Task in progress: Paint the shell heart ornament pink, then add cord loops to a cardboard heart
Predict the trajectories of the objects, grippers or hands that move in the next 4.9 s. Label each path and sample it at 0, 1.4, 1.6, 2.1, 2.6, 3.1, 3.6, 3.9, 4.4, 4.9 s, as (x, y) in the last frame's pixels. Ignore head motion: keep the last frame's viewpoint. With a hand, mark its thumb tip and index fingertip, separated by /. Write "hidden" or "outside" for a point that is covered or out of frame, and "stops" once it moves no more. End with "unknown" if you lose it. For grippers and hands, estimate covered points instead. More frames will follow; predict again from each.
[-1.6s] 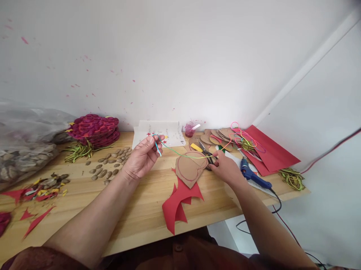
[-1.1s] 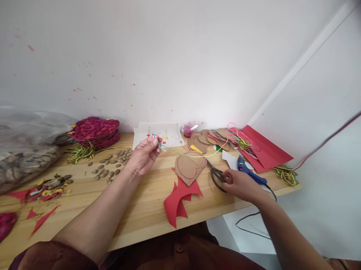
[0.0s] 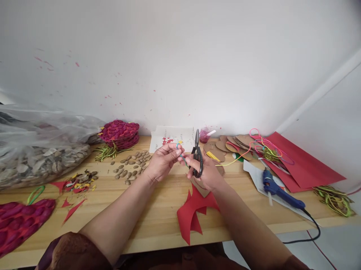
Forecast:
black-handled scissors: (197, 154) (199, 156) (199, 155) (195, 159) (189, 161) (188, 163) (189, 163) (188, 163) (186, 164) (203, 153)
short blue cord loop: (182, 153) (185, 155) (185, 151) (184, 153) (181, 150) (179, 149) (179, 151) (179, 149) (178, 150) (176, 147)
left hand: (182, 151)/(180, 149) (187, 155)/(184, 152) (185, 152)/(184, 146) (187, 152)/(182, 146) (187, 153)/(182, 148) (188, 154)/(182, 147) (183, 150)/(180, 151) (181, 150)/(181, 147) (186, 153)/(181, 147) (182, 148)/(176, 140)
right hand: (185, 157)/(185, 160) (187, 162)/(191, 166) (187, 162)/(191, 163) (190, 163)/(191, 166) (190, 163)/(193, 170) (191, 164)/(193, 171) (192, 164)/(193, 170) (192, 164)/(193, 170) (191, 166)/(190, 170) (192, 156)/(191, 155)

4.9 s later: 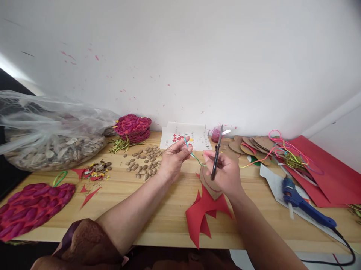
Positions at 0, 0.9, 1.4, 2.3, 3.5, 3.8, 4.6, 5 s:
black-handled scissors: (217, 154) (200, 175) (201, 175) (204, 172) (235, 181) (255, 199) (242, 168) (235, 157)
short blue cord loop: (188, 146) (179, 139) (182, 140) (186, 142) (182, 140) (186, 143) (190, 145) (190, 146)
long rainbow cord: (271, 151) (270, 150) (271, 151) (271, 151) (279, 149) stops
left hand: (195, 147)/(189, 139) (189, 144)/(180, 131) (192, 146)/(183, 132) (197, 150)/(188, 136) (192, 146)/(183, 133) (196, 150)/(187, 136) (198, 152)/(191, 138) (199, 153)/(192, 139)
right hand: (204, 156)/(203, 155) (204, 166)/(193, 187) (206, 163)/(188, 187) (210, 163)/(190, 186) (225, 175)/(224, 189) (253, 200)/(260, 204) (242, 172)/(245, 170) (234, 162)/(231, 158)

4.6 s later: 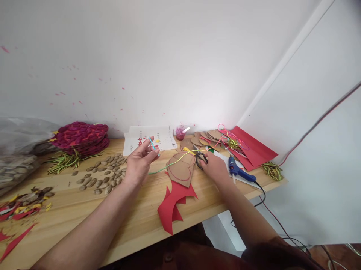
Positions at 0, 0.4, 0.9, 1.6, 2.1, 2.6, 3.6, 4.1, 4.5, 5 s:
black-handled scissors: (200, 156) (194, 148) (198, 155) stops
short blue cord loop: (153, 145) (153, 145) (155, 145) (155, 146) (156, 147) (156, 147) (155, 148) (160, 149) (162, 151) (163, 155)
long rainbow cord: (223, 137) (223, 137) (204, 133) (227, 134) (229, 131) (228, 131) (227, 136) (232, 136) stops
left hand: (161, 149)/(154, 138) (162, 150)/(155, 139) (164, 151)/(156, 139) (163, 152)/(156, 140) (164, 153)/(157, 141) (165, 153)/(156, 141) (164, 153)/(157, 142) (168, 156)/(163, 143) (168, 156)/(164, 145) (170, 159)/(165, 149)
right hand: (202, 160)/(204, 158) (196, 153)/(193, 150) (206, 133)/(206, 134) (233, 134)/(233, 134) (228, 117)/(228, 117) (229, 117)/(229, 118) (234, 136)/(237, 134) (168, 161)/(170, 167) (163, 161)/(167, 167) (190, 174)/(195, 172)

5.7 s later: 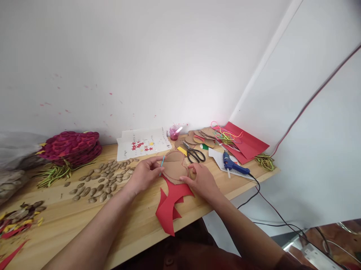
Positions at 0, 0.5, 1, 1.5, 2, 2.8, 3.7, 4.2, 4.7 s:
short blue cord loop: (162, 161) (164, 167) (164, 165) (164, 165) (165, 161) (149, 152) (163, 166) stops
cardboard piece with drawn heart outline: (176, 167) (171, 161) (212, 120) (215, 128) stops
cut-out cardboard heart: hidden hidden hidden hidden (202, 133) (168, 172) (172, 174) stops
small red paper scrap: hidden hidden hidden hidden hidden hidden (197, 135) (197, 132) (179, 161)
left hand: (166, 168)/(165, 160) (169, 172)/(168, 164) (169, 168)/(167, 161) (168, 168)/(168, 161) (167, 167)/(167, 159) (153, 156)/(150, 151) (162, 175)/(165, 171) stops
right hand: (181, 178)/(188, 169) (181, 171)/(185, 166) (220, 123)/(223, 124) (201, 144)/(203, 143) (207, 133)/(206, 134) (176, 152)/(176, 155) (203, 140)/(207, 139) (206, 136)/(206, 138) (201, 149)/(198, 149)

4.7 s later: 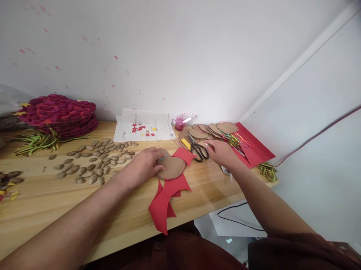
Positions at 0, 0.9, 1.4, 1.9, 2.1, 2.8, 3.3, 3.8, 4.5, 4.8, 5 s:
short blue cord loop: (162, 158) (163, 159) (163, 159) (163, 159) (163, 159) (158, 158) (155, 159) (156, 158) (158, 157) (162, 154) (161, 148)
cut-out cardboard heart: (171, 167) (170, 165) (170, 164) (170, 164) (170, 165) (169, 167) (164, 168) (163, 169) (167, 168) (169, 172) (169, 171)
large jagged red paper scrap: (165, 197) (165, 197) (165, 197) (165, 197) (165, 197) (165, 197) (165, 201) (206, 191) (202, 174) (200, 171) (195, 171)
tiny red paper piece: hidden hidden hidden hidden (216, 137) (189, 146) (187, 147) (187, 147) (187, 147) (187, 147) hidden
left hand: (161, 165)/(165, 161) (161, 166)/(163, 164) (161, 166)/(164, 164) (161, 166)/(164, 164) (161, 166)/(163, 164) (157, 166)/(157, 163) (158, 181)/(153, 167) (160, 175)/(152, 169) (158, 177)/(153, 168) (163, 156)/(159, 162) (163, 153)/(165, 153)
right hand: (207, 146)/(203, 145) (213, 132)/(217, 132) (211, 132)/(216, 133) (209, 131)/(212, 128) (210, 134)/(212, 131) (192, 151)/(189, 144) (174, 203)/(172, 174) (210, 176)/(208, 169) (206, 167)/(202, 162) (203, 166)/(197, 159) (205, 165)/(197, 159)

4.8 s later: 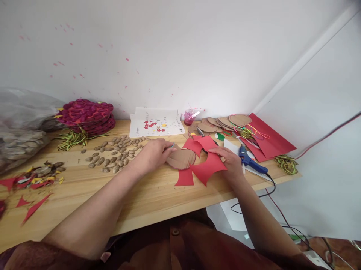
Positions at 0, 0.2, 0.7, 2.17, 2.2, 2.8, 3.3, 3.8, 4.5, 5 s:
short blue cord loop: (173, 146) (172, 141) (175, 145) (174, 155) (174, 155) (175, 155) (175, 155) (175, 154) (175, 155) (175, 151)
cut-out cardboard heart: (180, 158) (181, 157) (187, 166) stops
large jagged red paper scrap: (211, 163) (206, 163) (201, 170) (204, 169) stops
blue hot glue gun: (249, 160) (249, 160) (249, 160) (275, 151) (275, 151) (266, 150) (265, 158) (264, 167) (253, 165) (248, 162)
left hand: (174, 149)/(171, 154) (174, 145)/(176, 146) (177, 150)/(177, 146) (172, 158)/(175, 157) (172, 157)/(175, 157) (173, 158)/(174, 160) (172, 158)/(175, 158) (173, 157)/(175, 159) (173, 158)/(176, 158) (175, 156)/(177, 150)
right hand: (213, 157)/(207, 152) (216, 157)/(207, 152) (215, 175)/(203, 173) (274, 165)/(276, 154) (274, 166)/(275, 154) (264, 165)/(265, 157) (261, 161)/(268, 162) (253, 173)/(258, 172) (256, 175)/(256, 177) (249, 171)/(253, 168)

